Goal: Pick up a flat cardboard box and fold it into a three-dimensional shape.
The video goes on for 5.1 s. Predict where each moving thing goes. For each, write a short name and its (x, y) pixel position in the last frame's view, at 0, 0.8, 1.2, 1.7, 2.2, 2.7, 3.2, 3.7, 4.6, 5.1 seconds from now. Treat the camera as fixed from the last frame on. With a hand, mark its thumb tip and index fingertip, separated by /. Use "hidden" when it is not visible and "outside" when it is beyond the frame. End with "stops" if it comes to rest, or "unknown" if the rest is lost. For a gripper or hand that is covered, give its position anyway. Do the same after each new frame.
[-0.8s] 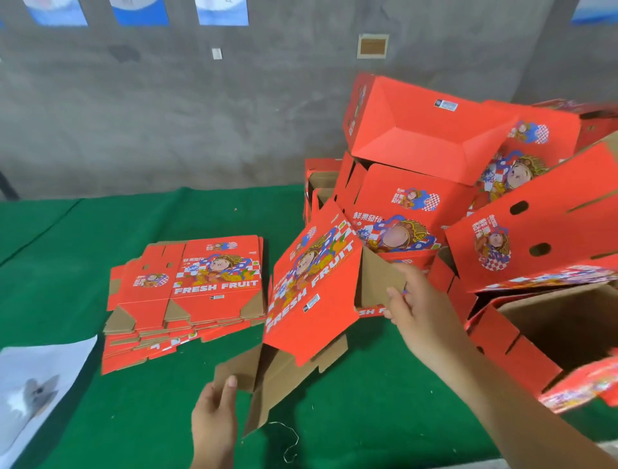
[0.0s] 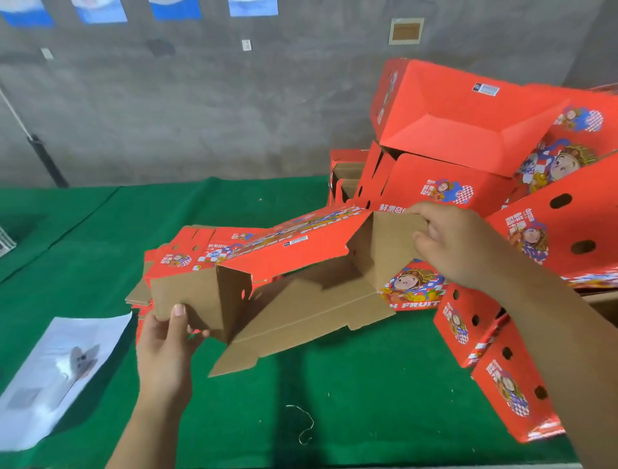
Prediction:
red Fresh Fruit cardboard box: (295, 276) (279, 305) (344, 322) (349, 322) (346, 312) (345, 301) (341, 299) (341, 291) (344, 314) (354, 314)
left hand: (178, 305)/(186, 305) (143, 293)/(154, 307) (233, 284)/(239, 292) (242, 275)/(249, 281) (268, 260)/(271, 255) (314, 273)/(316, 256) (321, 264)/(318, 253) (315, 240)/(314, 230) (289, 254)/(319, 273) (291, 281)/(300, 262)
right hand: (421, 233)/(403, 218) (403, 264)/(378, 258) (456, 259)/(437, 247) (475, 296)/(452, 271) (373, 310)/(370, 275) (357, 301)/(373, 264) (388, 295)/(407, 256) (393, 284)/(393, 279) (388, 253)/(392, 264) (425, 297)/(405, 302)

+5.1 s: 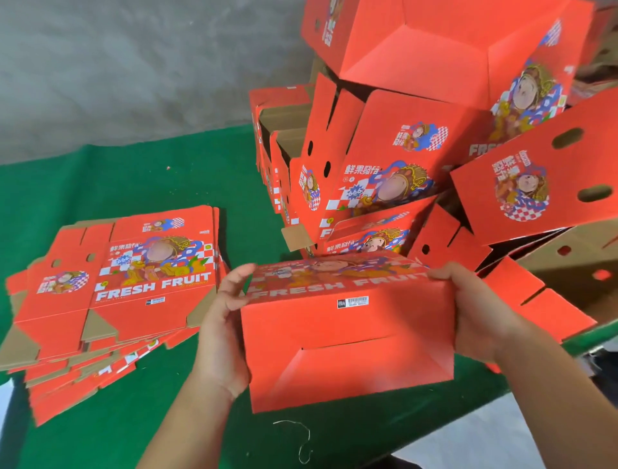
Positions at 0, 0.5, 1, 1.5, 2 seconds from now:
red Fresh Fruit cardboard box: (348, 324) (338, 323) (384, 322) (400, 297) (389, 277)
left hand: (254, 305)/(258, 270) (274, 319)/(258, 285) (340, 365)/(282, 301) (354, 359)/(321, 304) (350, 328)/(325, 287)
right hand: (426, 281)/(397, 287) (400, 320)/(391, 278) (438, 322)/(455, 275) (454, 316)/(465, 279) (426, 308)/(454, 277)

